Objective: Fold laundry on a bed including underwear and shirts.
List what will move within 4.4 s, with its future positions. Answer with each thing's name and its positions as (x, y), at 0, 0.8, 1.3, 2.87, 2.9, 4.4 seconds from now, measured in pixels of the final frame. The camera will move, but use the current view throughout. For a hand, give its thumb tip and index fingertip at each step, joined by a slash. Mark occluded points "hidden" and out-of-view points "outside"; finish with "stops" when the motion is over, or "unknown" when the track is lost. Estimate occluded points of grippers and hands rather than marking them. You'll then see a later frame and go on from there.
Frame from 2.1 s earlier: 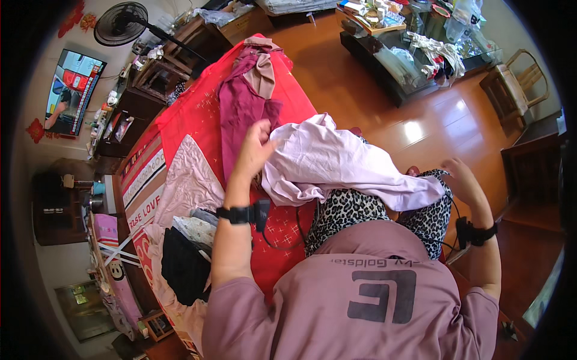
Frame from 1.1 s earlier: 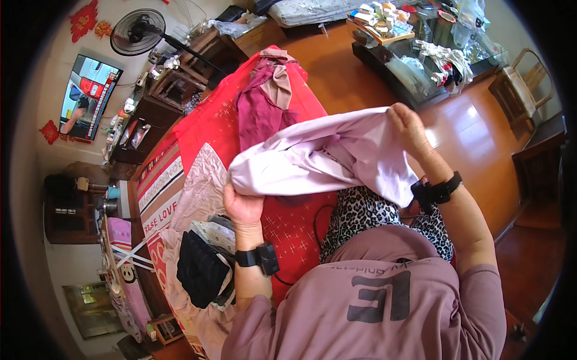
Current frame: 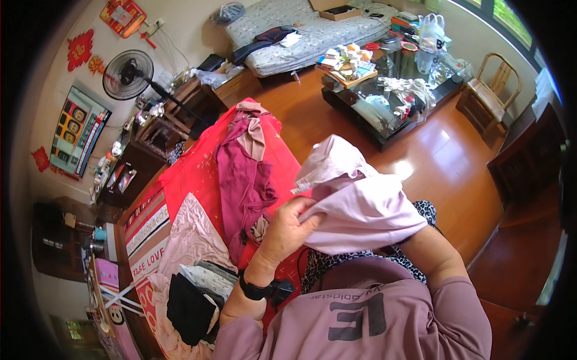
light pink T-shirt with bear print: (356, 200) (363, 177) (388, 184) (314, 133) (318, 133) (358, 229)
left hand: (325, 217)/(323, 197) (334, 223)/(328, 224) (345, 251)/(342, 248) (136, 108)/(154, 95) (130, 111)/(149, 94) (273, 237)/(276, 232)
right hand: (329, 189)/(316, 173) (334, 145)/(329, 134) (367, 111)/(358, 110) (507, 53)/(498, 37) (511, 52)/(500, 32) (462, 243)/(462, 237)

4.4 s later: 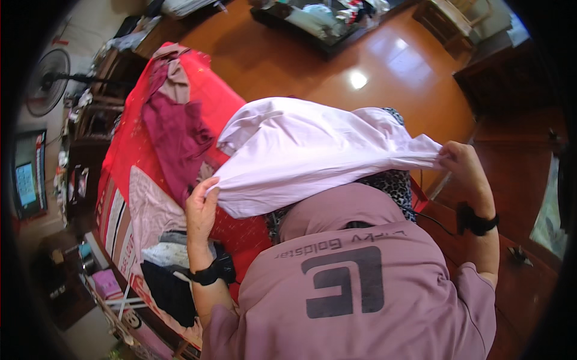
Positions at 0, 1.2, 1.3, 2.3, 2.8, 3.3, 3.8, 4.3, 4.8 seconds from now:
light pink T-shirt with bear print: (311, 151) (168, 57) (170, 55) (292, 5) outside outside outside hidden (25, 163)

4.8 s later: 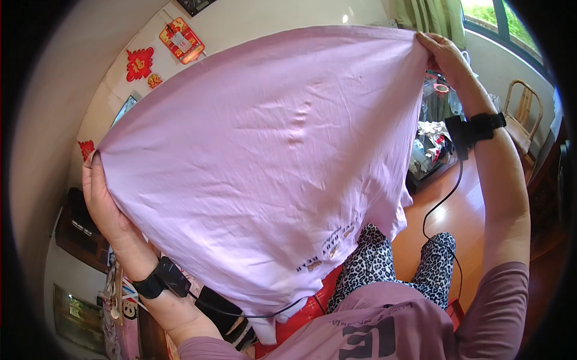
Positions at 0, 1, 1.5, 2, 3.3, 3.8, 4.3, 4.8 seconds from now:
light pink T-shirt with bear print: (275, 162) (370, 267) (364, 261) (361, 256) (353, 251) (355, 251) (363, 254) (361, 260)
left hand: (95, 153)/(99, 143) (323, 229)/(321, 218) (362, 281)/(370, 273) (363, 282)/(374, 274) (380, 274)/(391, 266) (384, 271)/(395, 264) (335, 239)/(332, 231) (340, 229)/(334, 226)
right hand: (418, 31)/(415, 38) (441, 234)/(442, 232) (377, 232)/(384, 229) (376, 224)/(377, 221) (359, 226)/(361, 224) (367, 213)/(370, 213) (381, 216)/(385, 217) (388, 227)/(388, 222)

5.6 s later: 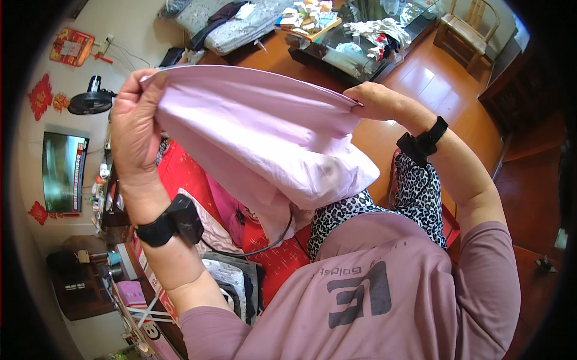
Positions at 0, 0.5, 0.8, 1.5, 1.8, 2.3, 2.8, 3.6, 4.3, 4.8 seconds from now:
light pink T-shirt with bear print: (270, 135) (274, 71) (267, 31) outside (327, 12) (515, 100) (409, 90) (279, 5) (368, 4) (283, 159)
left hand: (156, 76)/(159, 74) (56, 73)/(59, 70) unknown
right hand: (355, 108)/(349, 103) (397, 4)/(392, 0) unknown

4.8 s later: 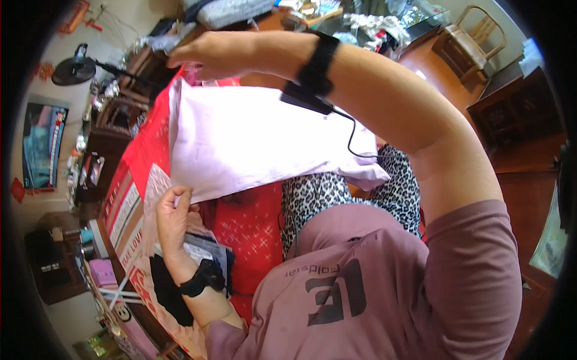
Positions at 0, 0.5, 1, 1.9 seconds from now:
light pink T-shirt with bear print: (266, 139) (283, 158) (267, 160) (269, 159)
left hand: (189, 186)/(191, 185) (157, 192)/(158, 186) (137, 210)/(139, 203) (151, 204)/(152, 197)
right hand: (200, 69)/(179, 59) (365, 185)/(365, 182) (342, 177)/(346, 166) (340, 147)/(344, 145)

